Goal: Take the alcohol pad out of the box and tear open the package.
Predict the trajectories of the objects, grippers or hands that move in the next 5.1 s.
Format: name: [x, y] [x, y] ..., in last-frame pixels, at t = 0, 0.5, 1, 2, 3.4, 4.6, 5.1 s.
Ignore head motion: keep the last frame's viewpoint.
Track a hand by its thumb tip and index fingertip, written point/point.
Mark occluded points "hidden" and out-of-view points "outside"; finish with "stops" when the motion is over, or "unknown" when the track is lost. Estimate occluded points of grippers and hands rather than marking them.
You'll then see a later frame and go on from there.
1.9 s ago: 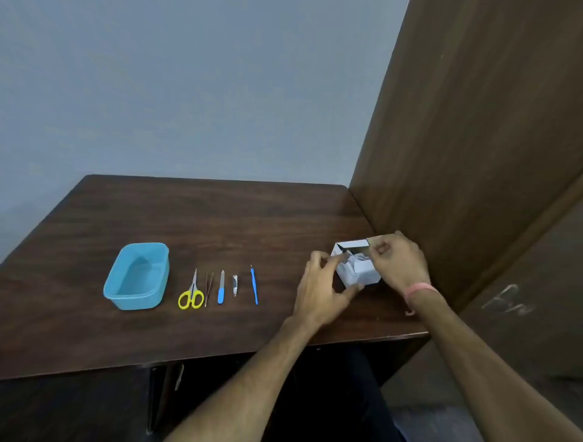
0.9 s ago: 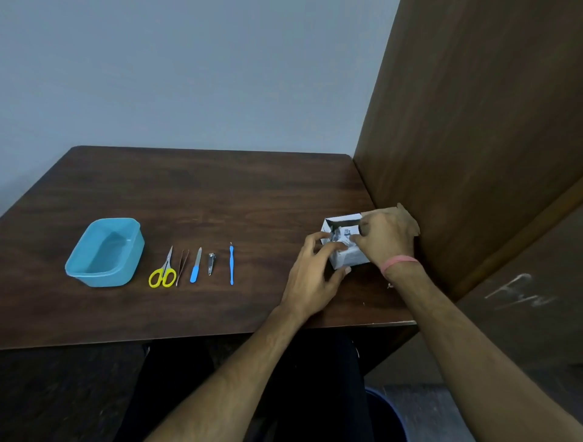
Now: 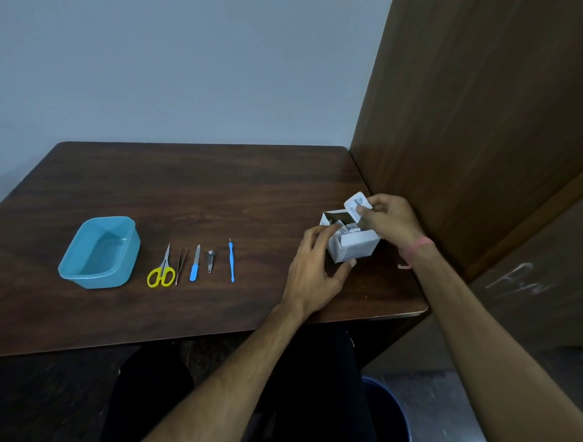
white printed alcohol pad packet: [358, 206] [286, 248] [247, 263] [247, 263] [249, 268] stops
left hand: [352, 259]/[339, 223] [266, 253]/[272, 255] [241, 264]/[240, 262] [232, 266]/[236, 261] [236, 270]/[240, 264] [238, 270]/[237, 269] [242, 272]/[239, 271]
right hand: [357, 206]/[358, 206] [287, 255]/[284, 255] [261, 269]/[260, 262] [261, 270]/[254, 268] [261, 275]/[256, 274] [259, 278]/[261, 271] [265, 275]/[261, 265]

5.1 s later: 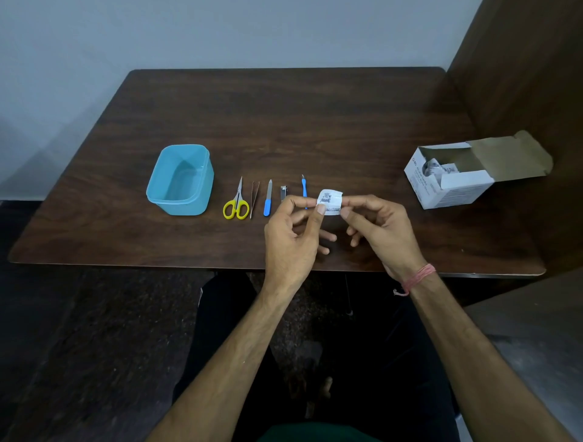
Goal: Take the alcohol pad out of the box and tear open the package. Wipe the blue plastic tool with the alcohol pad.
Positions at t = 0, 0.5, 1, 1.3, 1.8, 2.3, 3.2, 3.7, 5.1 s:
white printed alcohol pad packet: [330, 202] [334, 204] [339, 180] [358, 171] stops
small white alcohol pad: hidden [349, 208] [380, 186] [381, 185] [380, 186] [372, 190] [329, 195] [325, 200] [340, 202]
thin blue plastic cuticle tool: [304, 190] [304, 190] [304, 190] [305, 191] [305, 192] [305, 194] [325, 211] [320, 214] [324, 218]
left hand: [320, 207]/[316, 206] [324, 209]/[326, 204] [333, 182]/[325, 183] [351, 171]/[346, 171] [335, 164]/[325, 169] [318, 190]/[302, 196] [317, 219]/[314, 223] [319, 218]/[327, 222] [320, 223]/[326, 223]
right hand: [344, 213]/[340, 202] [341, 217]/[349, 215] [373, 191]/[387, 194] [376, 189]/[387, 190] [374, 190]/[380, 188] [371, 195]/[369, 188] [334, 196]/[327, 196] [329, 205]/[324, 204] [353, 209]/[344, 201]

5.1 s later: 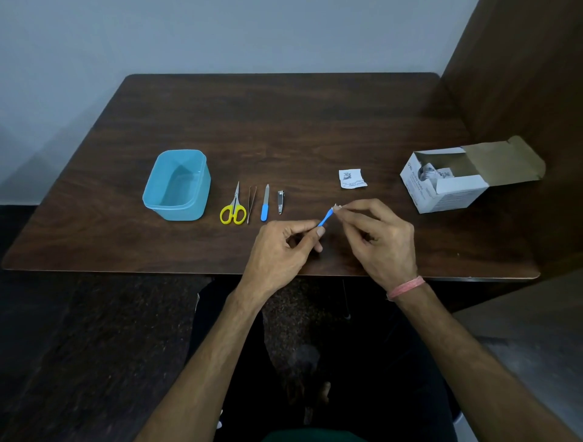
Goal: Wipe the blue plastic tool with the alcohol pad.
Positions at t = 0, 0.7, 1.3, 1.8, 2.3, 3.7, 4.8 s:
right hand: [350, 214]/[341, 206] [344, 216]/[339, 211] [345, 216]/[340, 213] [346, 218]/[342, 216] [345, 216]/[341, 208] [344, 221]/[339, 216] [345, 223]/[338, 221]

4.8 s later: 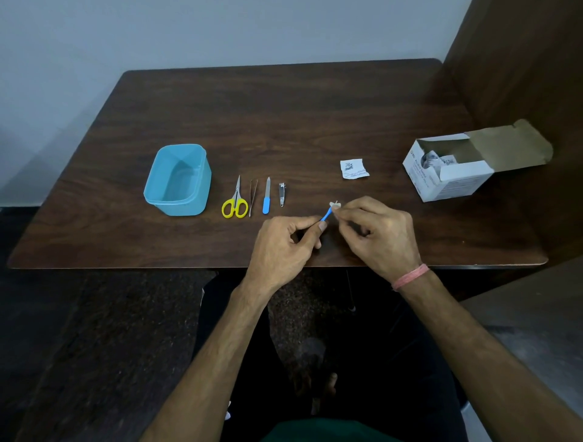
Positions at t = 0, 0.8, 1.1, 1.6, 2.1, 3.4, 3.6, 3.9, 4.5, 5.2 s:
small white alcohol pad: [335, 206] [336, 205] [336, 206] [334, 207] [333, 207] [336, 201] [338, 201] [337, 202] [352, 194] [337, 203]
right hand: [347, 213]/[341, 211] [346, 211]/[341, 211] [346, 213]/[341, 212] [342, 213]/[336, 212] [343, 214]/[338, 210] [347, 213]/[340, 204] [348, 211]/[340, 204] [348, 211]/[340, 202] [355, 198]/[356, 194] [344, 209]/[340, 200]

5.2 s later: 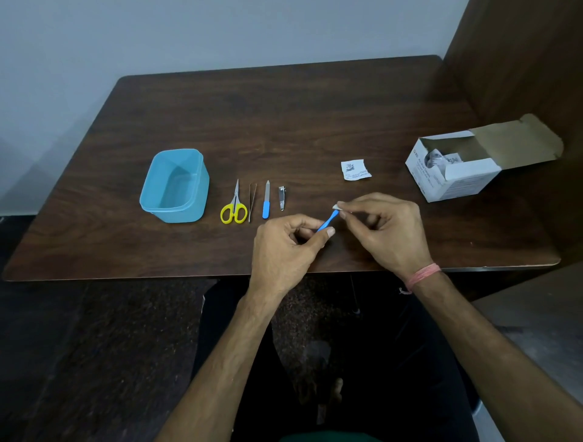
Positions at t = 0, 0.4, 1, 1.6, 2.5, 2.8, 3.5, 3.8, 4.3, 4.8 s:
small white alcohol pad: [339, 206] [352, 196] [336, 207] [336, 207] [335, 210] [338, 207] [332, 211] [343, 199] [336, 211] [343, 192]
left hand: [328, 229]/[326, 229] [328, 229]/[325, 228] [318, 225]/[317, 229] [316, 221]/[315, 228] [314, 225]/[314, 230] [314, 225]/[313, 231] [315, 225]/[314, 231] [315, 225]/[315, 230] [316, 228]/[316, 234] [314, 216]/[318, 230]
right hand: [346, 212]/[341, 203] [361, 203]/[357, 194] [350, 216]/[341, 207] [350, 214]/[339, 207] [346, 216]/[338, 210] [350, 214]/[342, 207] [343, 217]/[334, 209] [355, 203]/[351, 196] [348, 217]/[339, 211] [352, 199]/[350, 189]

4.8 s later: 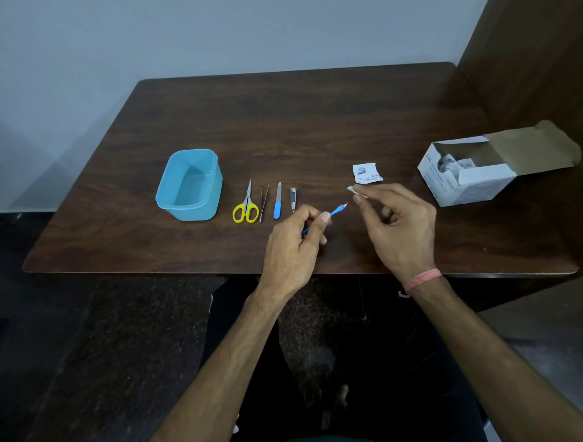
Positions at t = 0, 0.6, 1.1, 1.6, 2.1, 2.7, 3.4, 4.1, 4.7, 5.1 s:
small white alcohol pad: [353, 190] [344, 201] [365, 192] [345, 202] stops
right hand: [362, 197]/[360, 187] [356, 206]/[350, 202] [373, 197]/[369, 190] [358, 206]/[351, 200] [350, 210]/[345, 204] [353, 207]/[348, 199] [352, 209]/[348, 203] [350, 215]/[346, 209] [352, 212]/[347, 205] [352, 213]/[345, 204]

